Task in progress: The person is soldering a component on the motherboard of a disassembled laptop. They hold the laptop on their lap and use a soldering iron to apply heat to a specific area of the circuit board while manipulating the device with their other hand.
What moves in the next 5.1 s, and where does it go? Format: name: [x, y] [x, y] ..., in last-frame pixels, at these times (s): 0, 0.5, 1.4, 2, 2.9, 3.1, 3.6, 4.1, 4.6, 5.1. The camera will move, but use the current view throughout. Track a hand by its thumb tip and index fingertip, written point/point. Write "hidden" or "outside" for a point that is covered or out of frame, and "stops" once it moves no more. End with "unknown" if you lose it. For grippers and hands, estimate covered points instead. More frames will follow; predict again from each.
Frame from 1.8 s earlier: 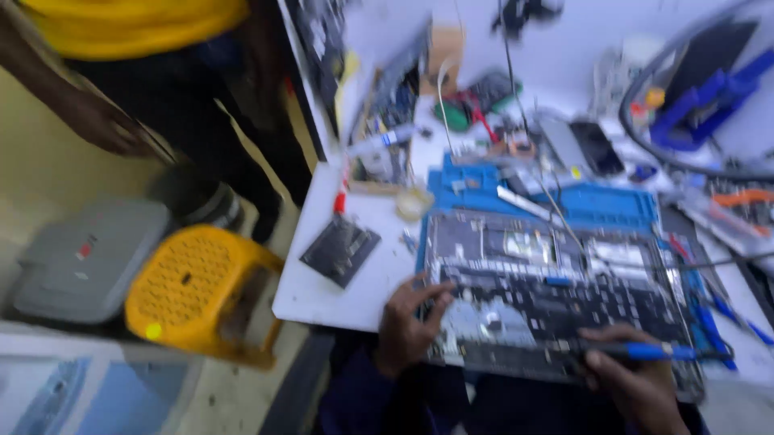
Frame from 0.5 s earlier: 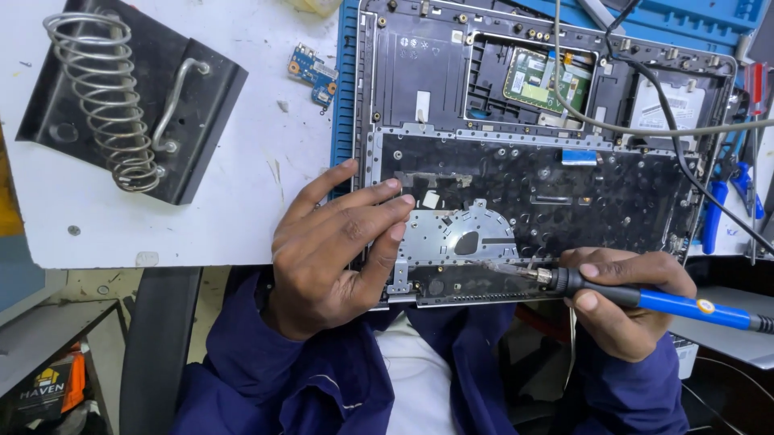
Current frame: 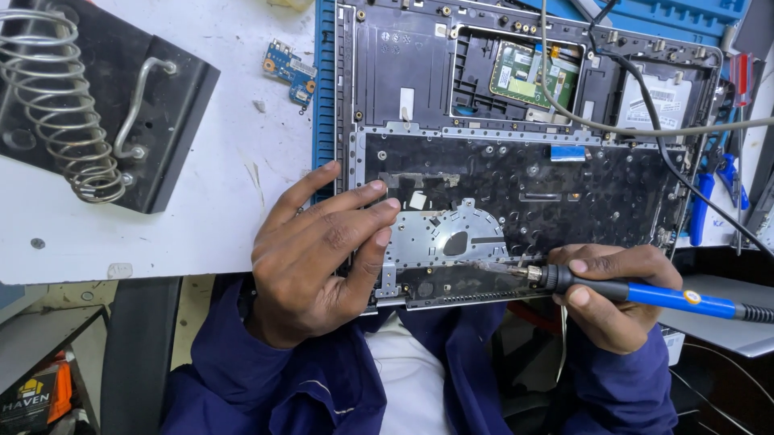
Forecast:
blue soldering iron: [608, 289] [608, 290] [606, 290] [691, 390] [657, 395] [656, 394] [656, 399] [658, 407] [697, 350] [612, 296]
opened laptop chassis: [522, 160] [522, 158] [523, 162] [552, 202] [552, 202] [552, 202] [552, 202] [552, 202] [552, 202] [536, 178]
left hand: [386, 226]/[393, 214] [386, 227]/[394, 213] [386, 224]/[394, 208] [583, 418]/[565, 348] [604, 429]/[593, 343] [613, 422]/[586, 370] [613, 427]/[612, 384] [611, 430]/[607, 391] outside/[567, 396] [400, 246]/[386, 233]
right hand: [571, 289]/[587, 275] [568, 291]/[584, 276] [566, 289]/[582, 273] [678, 402]/[673, 369] [644, 403]/[638, 376] [637, 397]/[633, 369] [642, 401]/[632, 370] [645, 408]/[635, 382] [688, 362]/[673, 325] [570, 301]/[588, 279]

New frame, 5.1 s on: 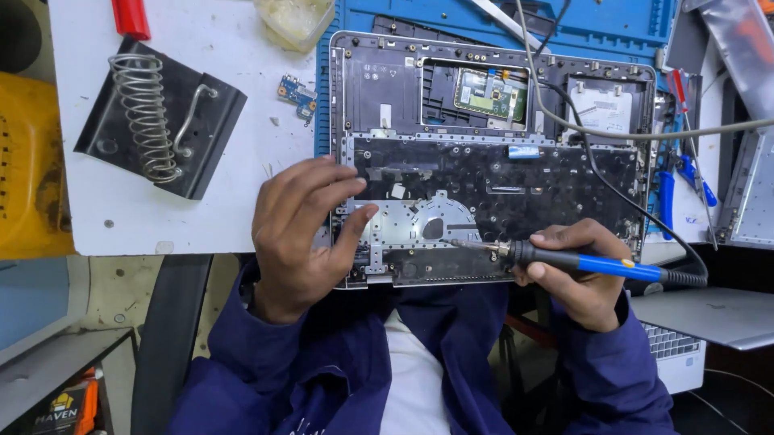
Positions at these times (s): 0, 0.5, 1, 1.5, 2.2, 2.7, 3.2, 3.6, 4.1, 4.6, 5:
opened laptop chassis: [490, 163] [480, 155] stops
left hand: [377, 207]/[364, 194] [358, 189]/[355, 182] [352, 184]/[352, 183] stops
right hand: [529, 266]/[544, 248] [532, 275]/[536, 254] [525, 276]/[530, 254] [525, 276]/[529, 253] [523, 277]/[529, 255] [524, 277]/[528, 253] [522, 277]/[526, 254] [530, 275]/[536, 255] [540, 269]/[542, 250] [530, 264]/[551, 248] [533, 253]/[539, 249]

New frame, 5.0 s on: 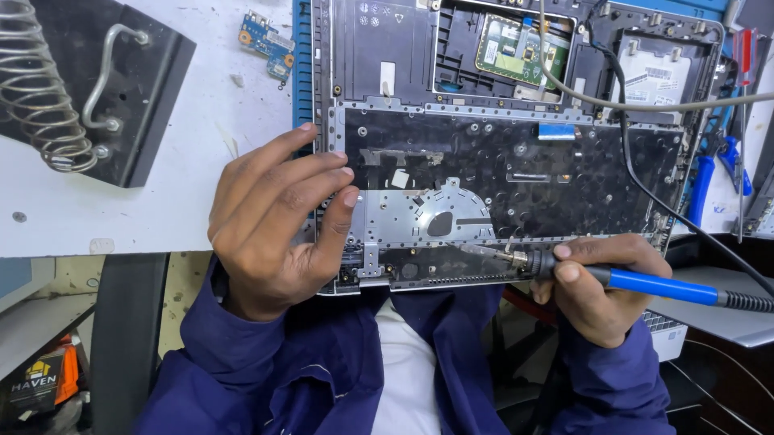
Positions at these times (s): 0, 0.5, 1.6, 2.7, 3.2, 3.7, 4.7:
blue soldering iron: [595, 275] [591, 277] [586, 278] [588, 282] [610, 275] [600, 279] [614, 295]
right hand: [562, 264]/[567, 256] [558, 268]/[561, 257] [551, 272]/[553, 257] [553, 269]/[558, 260] [585, 270]/[580, 262] [567, 275]/[571, 260] [589, 290]/[584, 270]

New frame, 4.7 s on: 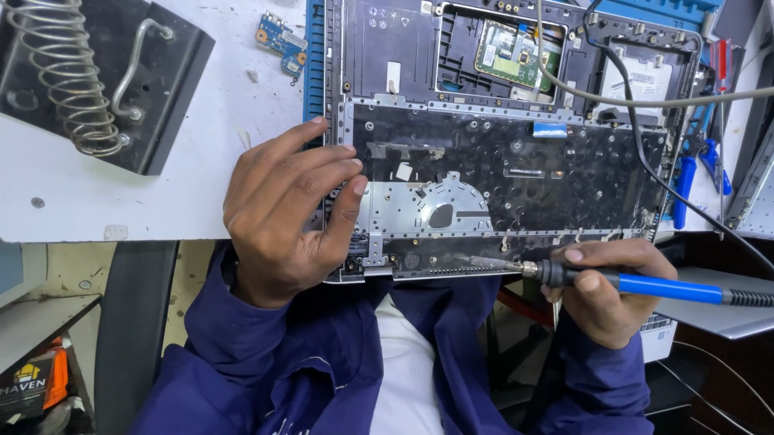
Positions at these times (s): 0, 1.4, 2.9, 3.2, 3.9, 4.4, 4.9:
blue soldering iron: [605, 279] [595, 252] [592, 257] [591, 255] [593, 255] [592, 261] [611, 256]
right hand: [582, 274]/[576, 257] [600, 258]/[567, 238] [578, 245]/[566, 246] [582, 249]/[564, 242] [589, 250]/[568, 242] [574, 246]/[567, 248] [609, 248]/[584, 246]

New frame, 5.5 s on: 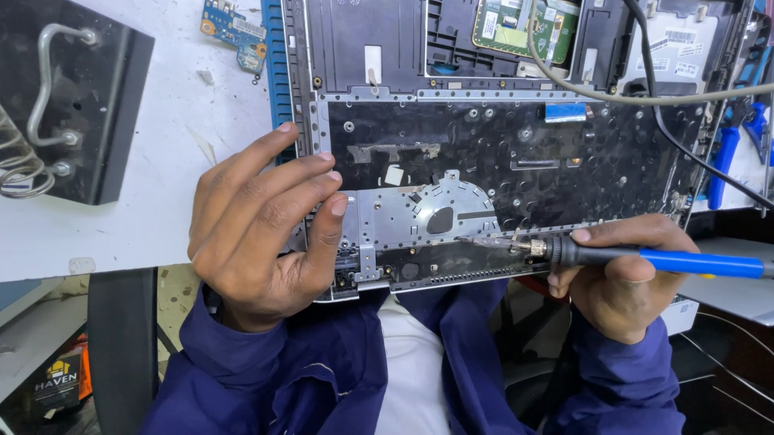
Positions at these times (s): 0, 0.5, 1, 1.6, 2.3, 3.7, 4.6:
blue soldering iron: [619, 256] [630, 257] [619, 262] [619, 260] [621, 256] outside outside
opened laptop chassis: [507, 130] [506, 130] [507, 129] [509, 129] [510, 129] [561, 210] [529, 207]
left hand: [334, 188]/[337, 182] [336, 190]/[336, 183] [336, 189]/[337, 182] [337, 189]/[338, 183] [337, 189]/[336, 183] [342, 230]/[341, 215] [336, 226]/[334, 210]
right hand: [632, 272]/[583, 241] [649, 275]/[589, 242] [630, 280]/[582, 243] [627, 279]/[580, 240] [633, 272]/[581, 240] outside outside

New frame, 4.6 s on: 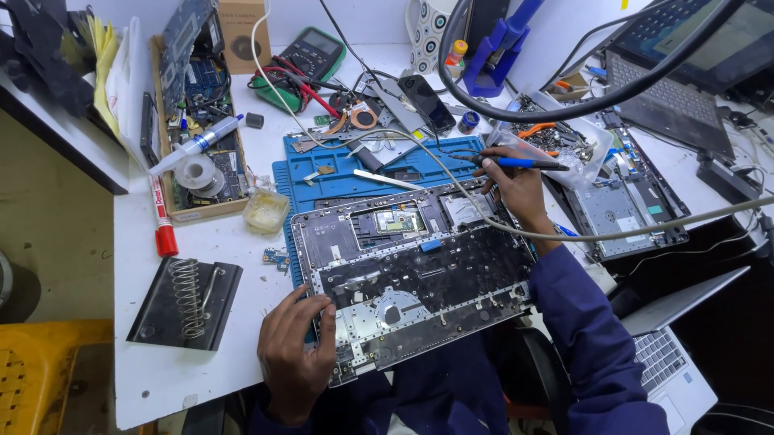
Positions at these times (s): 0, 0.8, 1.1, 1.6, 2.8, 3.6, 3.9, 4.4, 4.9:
blue soldering iron: [503, 162] [503, 166] [520, 199] [488, 294] [491, 310] [490, 310] [494, 304] [491, 301] [493, 309]
opened laptop chassis: [411, 275] [412, 276] [412, 269] [418, 254] [407, 251] stops
right hand: [485, 161]/[482, 154] [484, 168]/[481, 162] [496, 206]/[496, 195] [468, 300]/[462, 295] [475, 315]/[471, 305] [473, 315]/[469, 304] [480, 310]/[474, 304] [474, 305]/[473, 299] [476, 314]/[473, 306]

